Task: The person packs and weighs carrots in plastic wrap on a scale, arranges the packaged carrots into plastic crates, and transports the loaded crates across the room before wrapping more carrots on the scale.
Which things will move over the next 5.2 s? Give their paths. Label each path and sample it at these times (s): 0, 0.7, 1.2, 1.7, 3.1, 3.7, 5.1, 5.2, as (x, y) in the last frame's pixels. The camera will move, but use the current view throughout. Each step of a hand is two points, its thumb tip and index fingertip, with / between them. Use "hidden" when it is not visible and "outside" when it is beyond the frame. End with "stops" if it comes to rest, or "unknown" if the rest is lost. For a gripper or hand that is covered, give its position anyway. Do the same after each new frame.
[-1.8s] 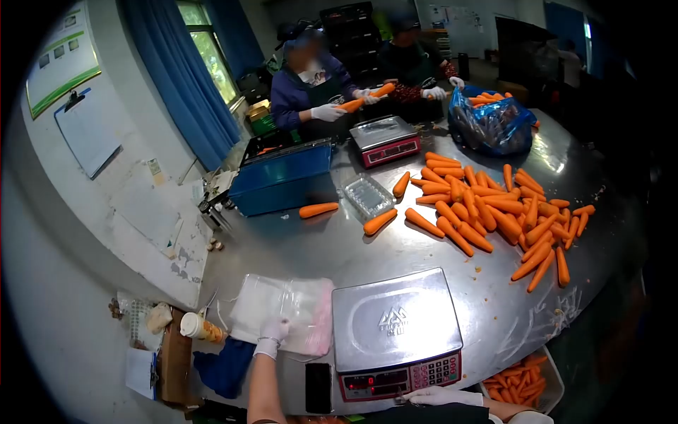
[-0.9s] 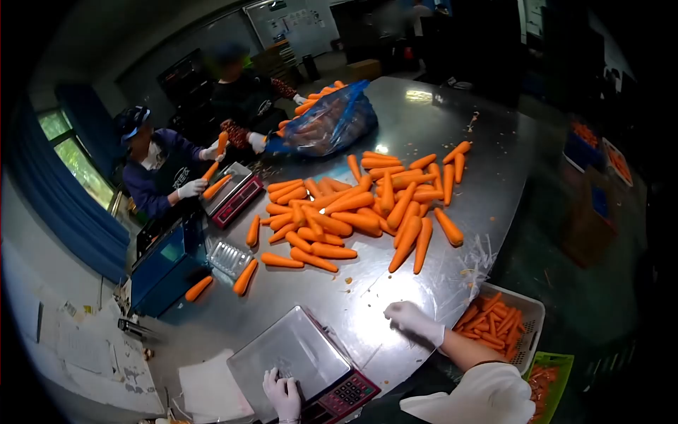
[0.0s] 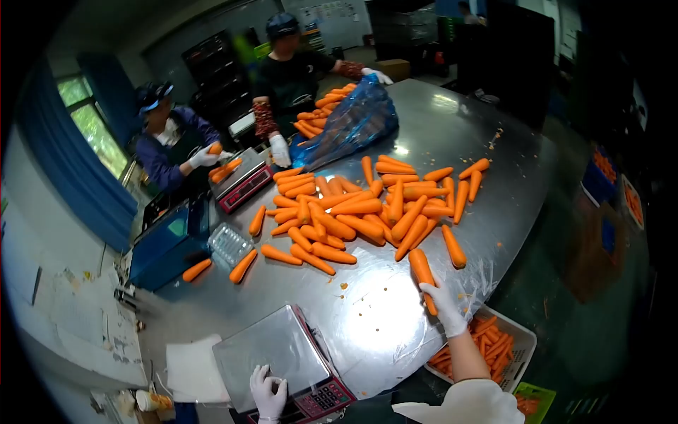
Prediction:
clear plastic bag: (270, 357) (262, 361) (261, 363) (272, 358) (266, 365) (248, 356) (262, 370) (266, 367)
pair of carrots: (424, 278) (320, 354) (277, 370) (268, 372) (279, 366) (245, 349) (260, 364) (260, 364)
carrot: (453, 246) (453, 246) (453, 246) (450, 240) (280, 333) (253, 328) (263, 341) (263, 341)
left hand: (283, 383)/(277, 382) (267, 369)/(266, 370) (292, 370)/(290, 371) (285, 367)/(285, 368) (298, 385)/(310, 387) (266, 404)/(274, 408) (304, 417)/(307, 420) (306, 418)/(307, 420)
right hand: (421, 287)/(424, 269) (341, 366)/(317, 357) (302, 386)/(295, 374) (451, 250)/(454, 237) (296, 330)/(304, 325) (303, 352)/(309, 355) (337, 419)/(336, 414) (383, 357)/(386, 355)

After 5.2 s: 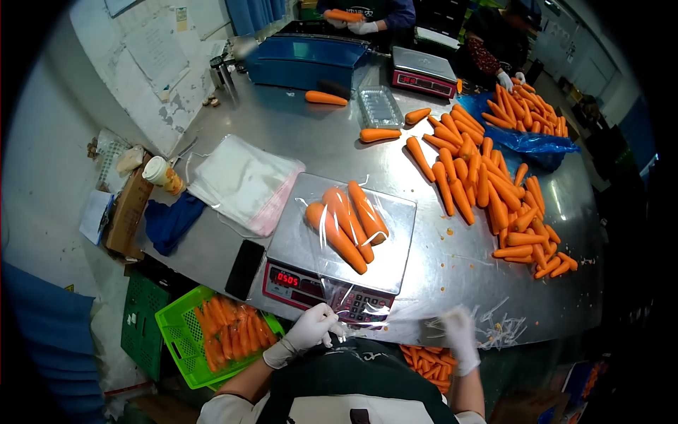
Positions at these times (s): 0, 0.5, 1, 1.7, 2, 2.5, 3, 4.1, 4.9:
clear plastic bag: (347, 238) (350, 235) (354, 246) (356, 260) (352, 266) (330, 278) (191, 337) hidden hidden
pair of carrots: (341, 230) (341, 230) (343, 253) (337, 263) (335, 264) (332, 284) (196, 340) hidden hidden
carrot: (369, 213) (369, 213) (370, 235) (367, 240) (367, 251) (310, 262) (185, 325) hidden hidden
clear plastic bag: hidden hidden hidden hidden hidden hidden (212, 190) (234, 176) (352, 221)
left hand: (336, 316)/(333, 319) (332, 310)/(337, 300) (314, 282)/(319, 290) (323, 304)/(327, 308) (310, 295)/(310, 296) (349, 338)/(348, 335) (179, 335)/(181, 336) (255, 192)/(253, 188) (324, 213)/(321, 214)
right hand: (443, 317)/(444, 318) (435, 272)/(434, 261) (405, 256)/(403, 266) (381, 284)/(390, 259) (386, 270)/(394, 250) (349, 253)/(316, 250) (261, 329)/(260, 334) (304, 327)/(302, 323) (382, 317)/(367, 330)

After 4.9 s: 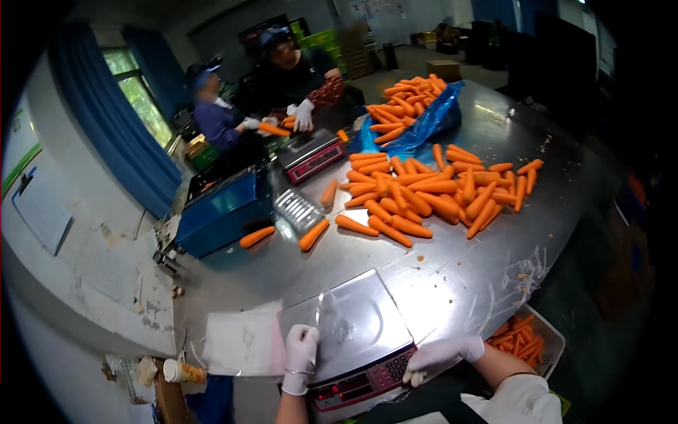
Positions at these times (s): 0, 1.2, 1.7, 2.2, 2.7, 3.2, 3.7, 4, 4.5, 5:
clear plastic bag: (334, 323) (358, 318) (349, 322) (353, 321) (355, 314) (351, 311) (346, 315) (344, 325) (332, 344) (333, 347)
pair of carrots: hidden (418, 246) (409, 297) (399, 334) (361, 327) (370, 330) (370, 323) (360, 326) (344, 332) (344, 330)
carrot: hidden (368, 226) (368, 226) (368, 226) (368, 226) (367, 222) (414, 279) (392, 330) (346, 360) (350, 353)
left hand: (314, 330)/(312, 332) (364, 340)/(356, 329) (373, 337)/(369, 336) (391, 337)/(389, 338) (380, 339)/(378, 337) (374, 341)/(370, 340) (366, 334)/(364, 334) (363, 336)/(359, 334) (354, 338)/(354, 331) (361, 374)/(364, 378)
right hand: (409, 367)/(407, 383) (429, 262)/(424, 247) (432, 315)/(416, 297) (426, 337)/(404, 336) (381, 337)/(374, 324) (357, 243)/(358, 231) (443, 271)/(429, 272) (429, 319)/(414, 317) (385, 348)/(367, 340) (386, 304)/(383, 301)

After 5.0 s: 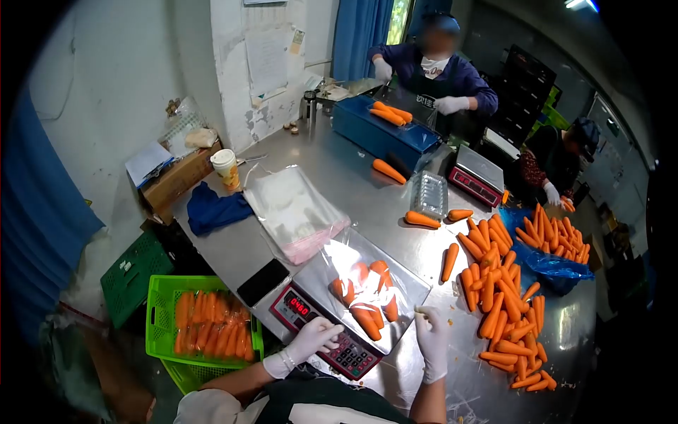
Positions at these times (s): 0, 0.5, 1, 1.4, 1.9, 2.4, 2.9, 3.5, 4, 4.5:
clear plastic bag: (366, 291) (355, 290) (350, 289) (357, 313) (369, 275) (378, 278) (372, 302) (369, 304) (371, 301) (364, 313)
pair of carrots: (376, 293) (365, 293) (358, 293) (364, 319) (377, 274) (392, 273) (388, 294) (388, 294) (388, 294) (375, 316)
carrot: (355, 308) (339, 300) (334, 299) (341, 317) (354, 268) (366, 267) (365, 291) (365, 291) (365, 291) (349, 315)
left hand: (339, 327)/(334, 332) (320, 307)/(320, 313) (318, 311)/(314, 321) (332, 303)/(328, 311) (334, 283)/(337, 290) (345, 285)/(356, 289) (323, 351)/(322, 354) (318, 359)/(315, 362) (315, 343)/(323, 335) (316, 323)/(313, 331)
right hand: (418, 314)/(419, 311) (364, 347)/(364, 334) (378, 316)/(382, 323) (378, 334)/(376, 342) (388, 305)/(381, 310) (396, 307)/(388, 308) (396, 367)/(400, 367) (347, 399)/(349, 395) (411, 371)/(408, 356) (400, 335)/(394, 344)

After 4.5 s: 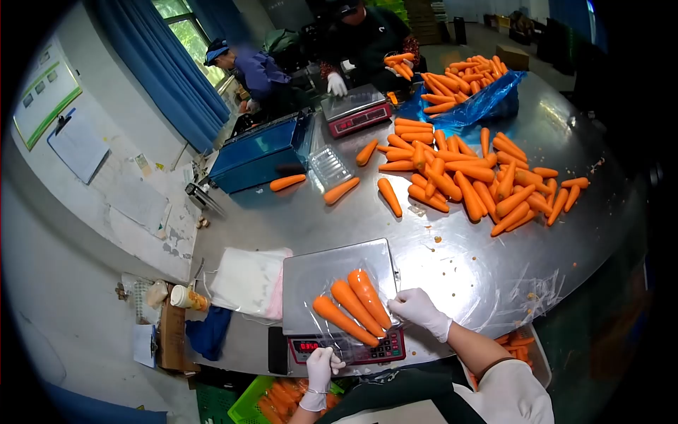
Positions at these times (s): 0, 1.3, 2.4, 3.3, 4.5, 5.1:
clear plastic bag: (353, 308) (272, 410) (260, 412) (267, 413) (265, 397) (249, 400)
pair of carrots: (362, 303) (268, 408) (260, 409) (268, 410) (266, 396) (250, 399)
carrot: (343, 321) (269, 415) (255, 418) (263, 418) (262, 400) (246, 402)
left hand: (328, 348)/(332, 355) (266, 422)/(267, 421) (275, 409)/(265, 406) (313, 382)/(304, 373) (273, 398)/(267, 400) (239, 420)/(232, 422)
right hand: (391, 301)/(396, 310) (303, 389)/(301, 401) (327, 406)/(336, 405) (321, 400)/(330, 403) (292, 405)/(298, 406) (317, 364)/(322, 361)

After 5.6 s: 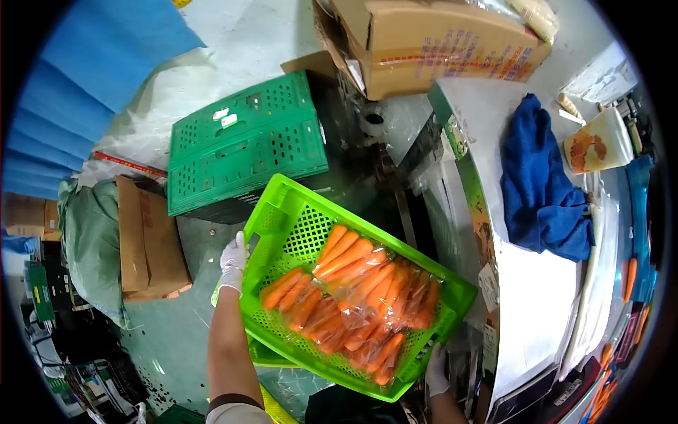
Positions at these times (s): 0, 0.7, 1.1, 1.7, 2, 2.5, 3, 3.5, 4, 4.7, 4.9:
clear plastic bag: (343, 252) (256, 421) outside outside outside outside outside hidden hidden hidden hidden
pair of carrots: (347, 254) (262, 417) outside outside outside outside outside hidden hidden hidden hidden
carrot: (332, 244) (242, 422) outside outside outside outside outside hidden hidden hidden hidden
bright green plastic crate: (352, 289) (297, 416) outside outside outside outside outside outside outside outside outside
left hand: (238, 233)/(246, 248) outside outside outside outside outside outside outside outside outside outside
right hand: (440, 342)/(429, 342) (424, 377)/(419, 375) (335, 411)/(340, 404) outside outside/(224, 423) (202, 414)/(202, 409) (210, 402)/(209, 396) outside outside (231, 405)/(227, 402) (204, 404)/(202, 402)

